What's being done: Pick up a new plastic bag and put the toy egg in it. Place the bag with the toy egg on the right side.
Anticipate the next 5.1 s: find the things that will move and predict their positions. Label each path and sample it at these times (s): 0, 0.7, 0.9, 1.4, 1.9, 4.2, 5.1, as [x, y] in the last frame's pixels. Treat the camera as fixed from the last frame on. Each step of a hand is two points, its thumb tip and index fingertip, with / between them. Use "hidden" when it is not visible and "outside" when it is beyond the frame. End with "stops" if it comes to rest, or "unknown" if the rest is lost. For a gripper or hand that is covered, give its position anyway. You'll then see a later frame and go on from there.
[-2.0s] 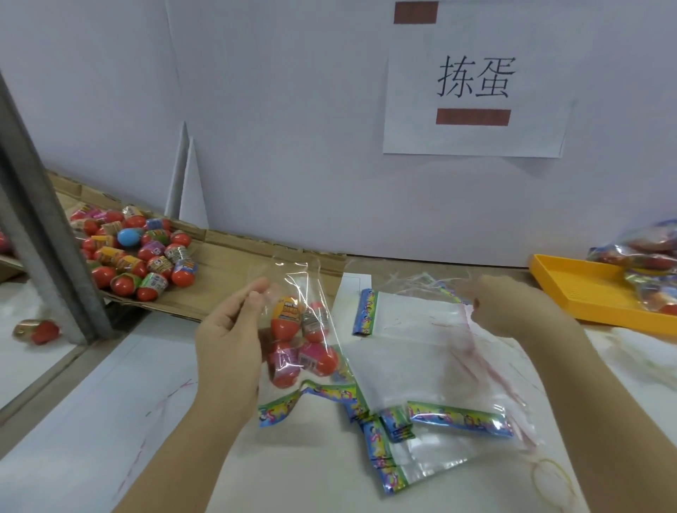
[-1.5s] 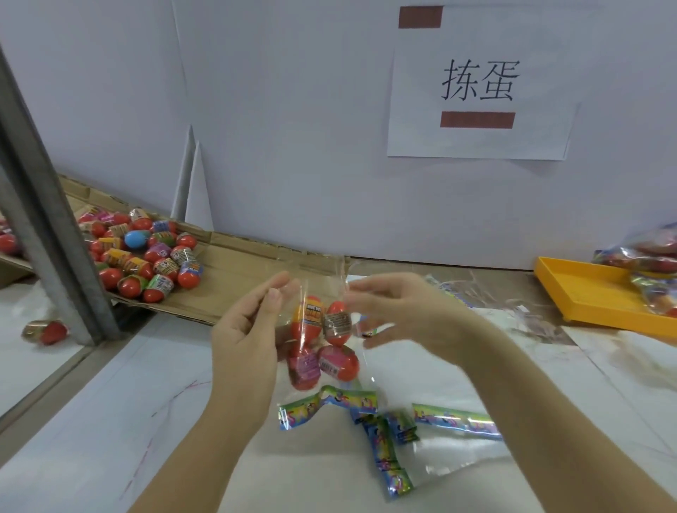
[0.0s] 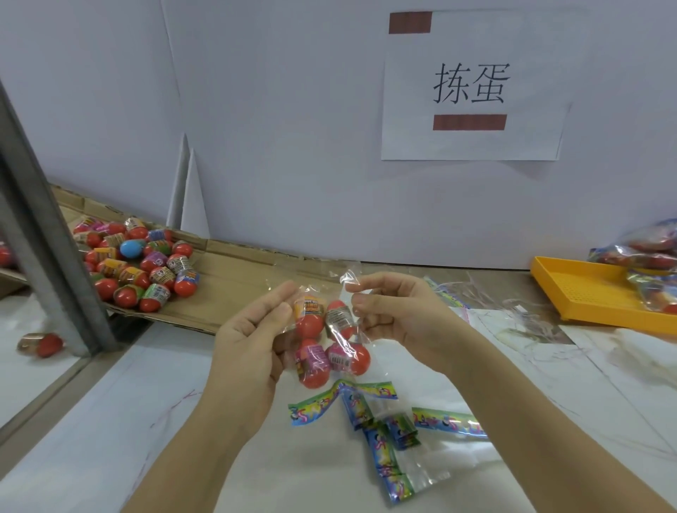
clear plastic bag with colorful header: [442, 387] [442, 387] [442, 387] [442, 387] [442, 387] [442, 387] [360, 331]
left hand: [286, 309]/[300, 286] [291, 319]/[290, 329] [277, 292]/[290, 336] [323, 340]/[308, 318] [320, 333]/[317, 293] [433, 353]/[390, 324] [364, 335]/[381, 335]
right hand: [351, 308]/[345, 292] [367, 309]/[371, 305] [370, 311]/[374, 307] [373, 302]/[375, 297] [351, 319]/[332, 299] [453, 357]/[445, 327] [361, 417]/[343, 382]

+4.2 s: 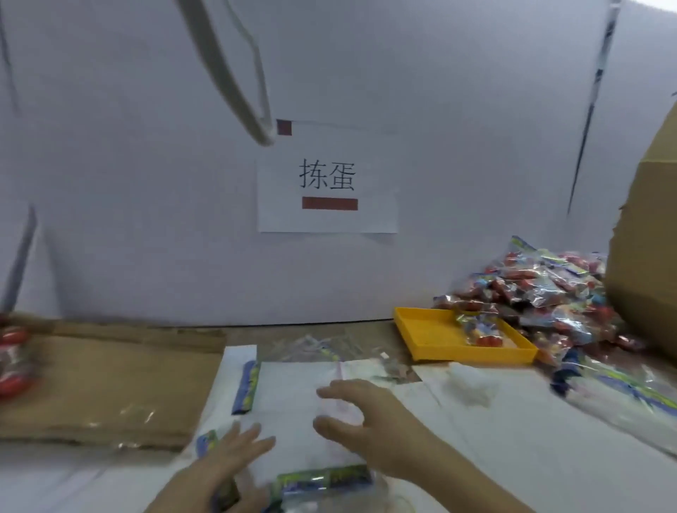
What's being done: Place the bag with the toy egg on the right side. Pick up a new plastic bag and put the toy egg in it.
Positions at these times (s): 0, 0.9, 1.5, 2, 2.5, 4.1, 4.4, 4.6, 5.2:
clear plastic bag with colorful header: [312, 439] [213, 410] [206, 450] [196, 452] [182, 458] outside [89, 421] [108, 434] [119, 424]
red toy egg with blue wrapper: [13, 381] [13, 381] [13, 381] [13, 381] [13, 381] hidden [190, 291] [218, 267] [208, 284]
left hand: [296, 415]/[265, 390] [216, 414]/[239, 409] [227, 457]/[235, 443] [206, 428]/[213, 420] [192, 425]/[199, 411] [16, 374]/[30, 362] [92, 398]/[103, 365] [128, 409]/[130, 364] [130, 399]/[123, 350]
right hand: [312, 415]/[311, 386] [210, 501]/[197, 467] [202, 432]/[227, 338] [312, 386]/[316, 328] [334, 268]/[321, 315] unknown

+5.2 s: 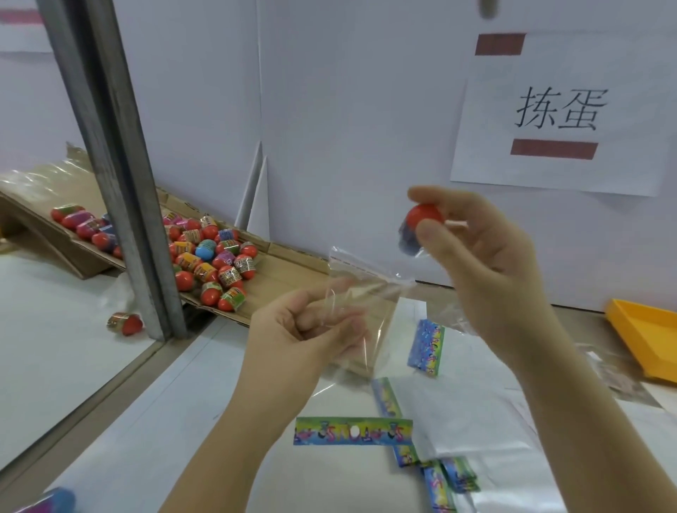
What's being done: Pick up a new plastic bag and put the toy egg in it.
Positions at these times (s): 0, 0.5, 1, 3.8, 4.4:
clear plastic bag with colorful header: [357, 349] [352, 342] [345, 347] [315, 288] [357, 316]
red toy egg with blue wrapper: [420, 228] [383, 280] [368, 293] [298, 308] [336, 332]
red toy egg with green wrapper: [232, 299] [232, 299] [232, 299] hidden [421, 222]
left hand: [362, 328]/[354, 280] [368, 327]/[360, 284] [337, 296]/[362, 273] [329, 299]/[322, 274] [378, 338]/[355, 287]
right hand: [415, 228]/[406, 197] [366, 300]/[352, 254] [366, 282]/[369, 255] [345, 241]/[341, 273] [410, 230]/[414, 196]

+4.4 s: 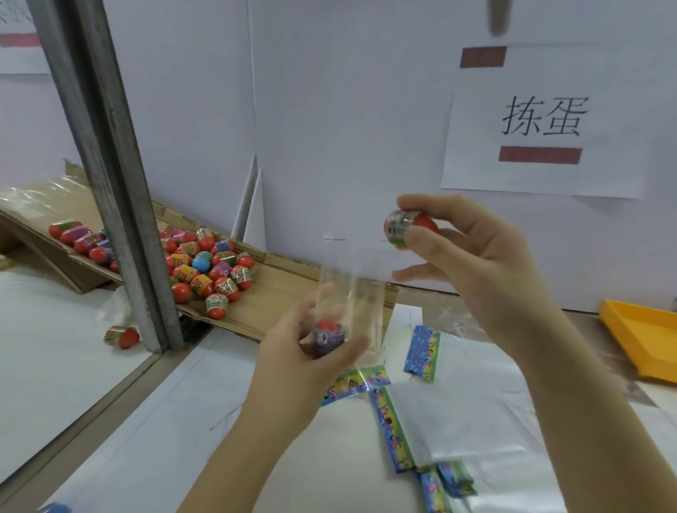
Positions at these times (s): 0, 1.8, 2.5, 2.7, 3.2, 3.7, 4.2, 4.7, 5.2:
clear plastic bag with colorful header: [349, 323] [288, 320] [358, 342] [356, 338] [359, 342] [356, 341] [332, 329] [327, 326] [322, 323]
red toy egg with blue wrapper: [329, 338] [275, 339] [335, 370] [336, 369] [340, 373] [338, 367] [316, 362] [313, 358] [311, 354]
red toy egg with green wrapper: [409, 228] [260, 290] [333, 323] [332, 321] [334, 322] [334, 315] [301, 310] [298, 306] [295, 302]
red toy egg with green and white label: [217, 306] hidden [373, 258] [366, 283] [375, 308] [375, 312] [345, 335] [336, 332] [328, 328]
red toy egg with orange wrapper: [226, 289] [226, 289] [226, 289] [226, 289] [226, 289] [226, 289] [226, 289] [286, 258] [347, 227]
left hand: [371, 344]/[346, 294] [290, 296]/[293, 287] [379, 337]/[370, 306] [373, 329]/[369, 309] [370, 332]/[371, 308] [357, 311]/[365, 298] [341, 318]/[337, 301] unknown
right hand: [397, 237]/[399, 204] [301, 245]/[302, 249] [368, 247]/[371, 239] [363, 265]/[358, 265] [372, 272]/[364, 292] [358, 292]/[354, 283] [376, 239]/[378, 226] unknown

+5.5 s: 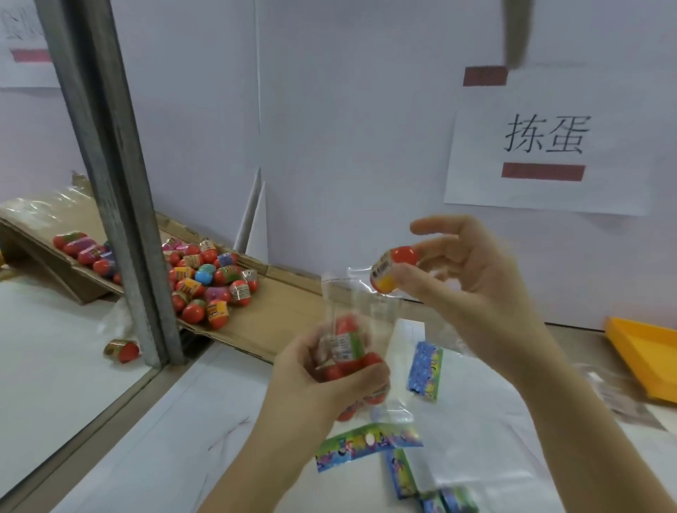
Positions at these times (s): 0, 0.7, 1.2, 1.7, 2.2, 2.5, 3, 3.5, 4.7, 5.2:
clear plastic bag with colorful header: [362, 368] [371, 376] [357, 369] [354, 378] [360, 383] [364, 385] [370, 388] [361, 380] [354, 369] [364, 359]
red toy egg with blue wrapper: [342, 399] [353, 406] [339, 390] [337, 406] [341, 410] [344, 412] [349, 415] [338, 408] [335, 400] [349, 383]
red toy egg with green wrapper: [347, 342] [353, 348] [345, 338] [344, 350] [350, 353] [354, 355] [360, 358] [346, 353] [340, 343] [341, 332]
red toy egg with green and white label: [372, 379] [383, 387] [369, 372] [364, 390] [368, 403] [370, 404] [380, 403] [368, 395] [367, 383] [380, 365]
red toy egg with orange wrapper: [394, 269] [388, 331] [370, 324] [366, 342] [379, 367] [379, 360] [386, 347] [375, 342] [362, 327] [369, 314]
left hand: [396, 389]/[371, 333] [384, 361]/[376, 321] [342, 330]/[361, 319] [335, 325]/[323, 279] [364, 353]/[354, 288] [361, 348]/[355, 291] [346, 338]/[347, 291] [330, 333]/[334, 298] [332, 325]/[343, 304] [313, 316]/[331, 306]
right hand: [387, 268]/[400, 233] [375, 300]/[366, 314] [351, 317]/[357, 318] [351, 294]/[345, 279] [365, 277]/[364, 296] [381, 279]/[379, 294] [449, 265]/[451, 266] [457, 281]/[460, 284] [375, 324]/[362, 324] [385, 308]/[386, 302]

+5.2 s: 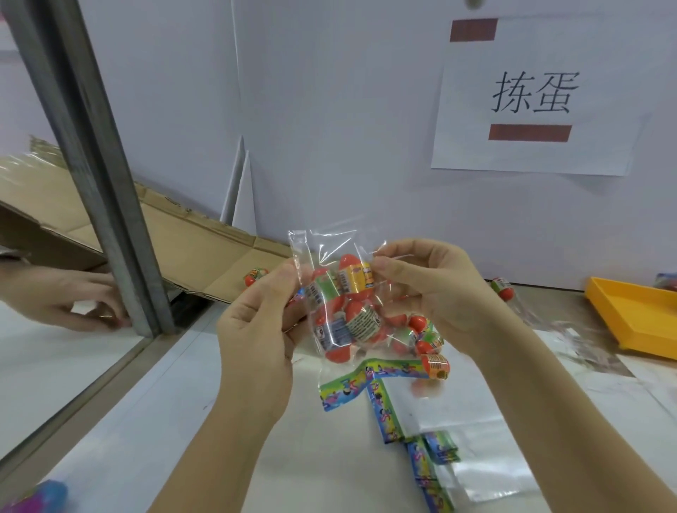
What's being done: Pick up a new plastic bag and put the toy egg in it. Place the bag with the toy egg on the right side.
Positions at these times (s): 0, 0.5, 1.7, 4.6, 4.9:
clear plastic bag with colorful header: [349, 315] [344, 324] [351, 342] hidden hidden
red toy egg with blue wrapper: [334, 337] [327, 340] [327, 354] hidden hidden
red toy egg with green and white label: [364, 320] [358, 327] [363, 340] hidden hidden
red toy egg with orange wrapper: [355, 276] [353, 283] [366, 296] hidden hidden
left hand: [297, 274]/[315, 265] [295, 281]/[300, 271] [293, 287]/[308, 303] unknown
right hand: [369, 266]/[370, 261] [375, 279]/[372, 271] [392, 283]/[399, 277] outside [502, 430]/[487, 387]

